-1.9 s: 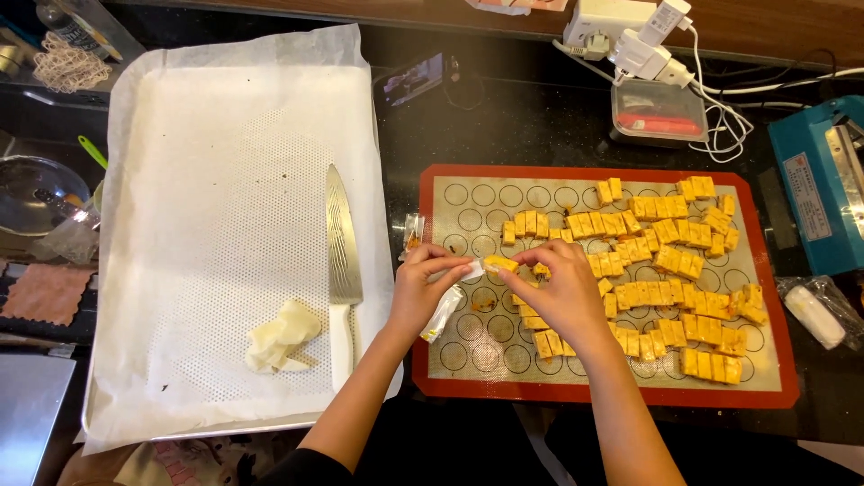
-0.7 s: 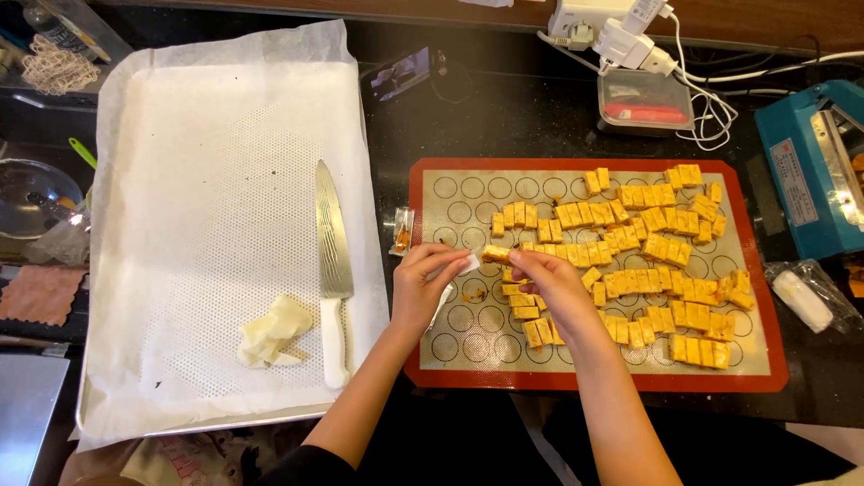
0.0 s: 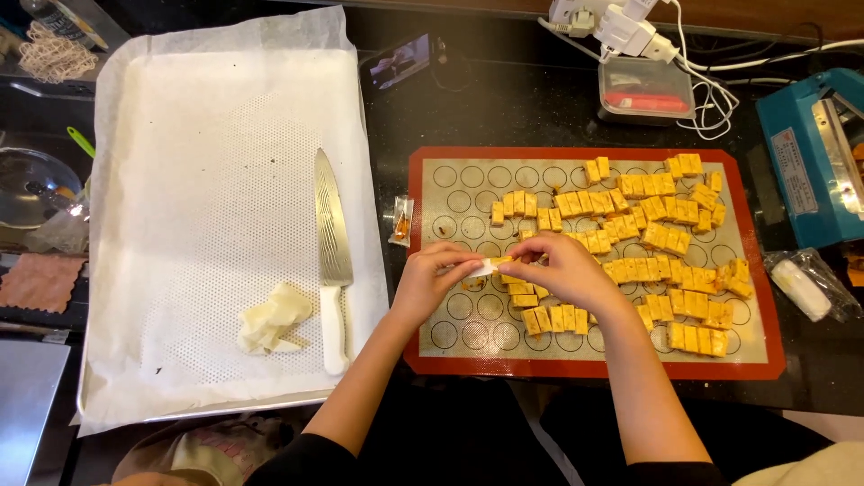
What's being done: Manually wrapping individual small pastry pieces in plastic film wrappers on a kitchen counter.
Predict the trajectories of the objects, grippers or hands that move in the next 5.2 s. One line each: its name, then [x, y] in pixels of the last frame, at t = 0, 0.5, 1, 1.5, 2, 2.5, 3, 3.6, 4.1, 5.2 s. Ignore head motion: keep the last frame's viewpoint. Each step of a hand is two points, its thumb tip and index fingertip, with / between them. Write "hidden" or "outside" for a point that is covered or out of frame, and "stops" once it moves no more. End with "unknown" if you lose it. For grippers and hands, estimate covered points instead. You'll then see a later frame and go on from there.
yellow pastry piece: [499, 262] [486, 259] [471, 274] [462, 282] [455, 274] [448, 263] [416, 223] [419, 228] stops
clear wrapper with white flower print: [481, 269] [470, 268] [467, 277] [460, 278] [458, 270] [440, 251] [414, 207] [428, 212] [422, 221] [422, 221]
left hand: [479, 265]/[482, 257] [469, 260]/[472, 254] [472, 260]/[476, 257] [466, 263]/[471, 264] [466, 253]/[468, 254] [447, 238]/[448, 233] [430, 206]/[417, 200] [432, 229]/[423, 207] [442, 299]/[423, 279] [428, 274]/[424, 271]
right hand: [499, 273]/[506, 263] [509, 255]/[505, 229] [498, 260]/[491, 236] [522, 242]/[508, 230] [510, 233]/[505, 227] [538, 240]/[522, 236] [553, 268]/[538, 265] [540, 296]/[538, 286] [498, 287]/[531, 279] [493, 272]/[506, 263]

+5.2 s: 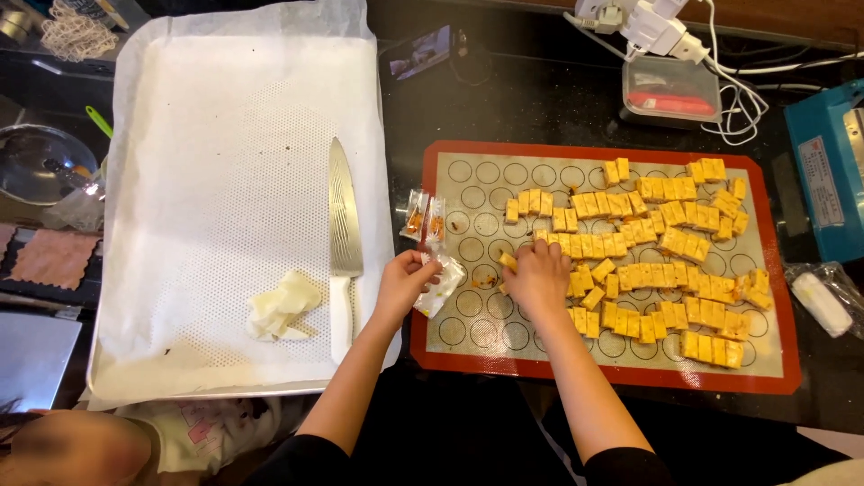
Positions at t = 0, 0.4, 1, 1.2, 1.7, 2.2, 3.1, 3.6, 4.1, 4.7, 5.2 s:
clear plastic wrapper: [432, 267] [435, 263] [437, 261] [431, 258] [430, 255] [432, 251] [448, 214] [449, 222] [448, 232] [464, 252] [464, 257]
yellow pastry piece: [509, 262] [510, 256] [510, 256] [512, 259] [506, 255] [506, 256] [506, 256] [506, 256] [519, 251] [535, 235] [516, 230]
left hand: [439, 269]/[435, 265] [441, 252]/[441, 252] [444, 249]/[446, 250] [437, 246]/[441, 250] [437, 248]/[442, 249] [440, 241]/[444, 243] [458, 202]/[457, 199] [465, 216]/[455, 210] [446, 211]/[450, 224] [490, 251]/[470, 244] [490, 252]/[475, 249]
right hand: [505, 270]/[518, 261] [509, 266]/[521, 256] [506, 265]/[523, 259] [509, 266]/[525, 261] [509, 265]/[517, 254] [505, 267]/[518, 254] [509, 265]/[522, 257] [512, 265]/[523, 259] [519, 263]/[528, 262] [550, 246]/[533, 243] [527, 242]/[516, 241]

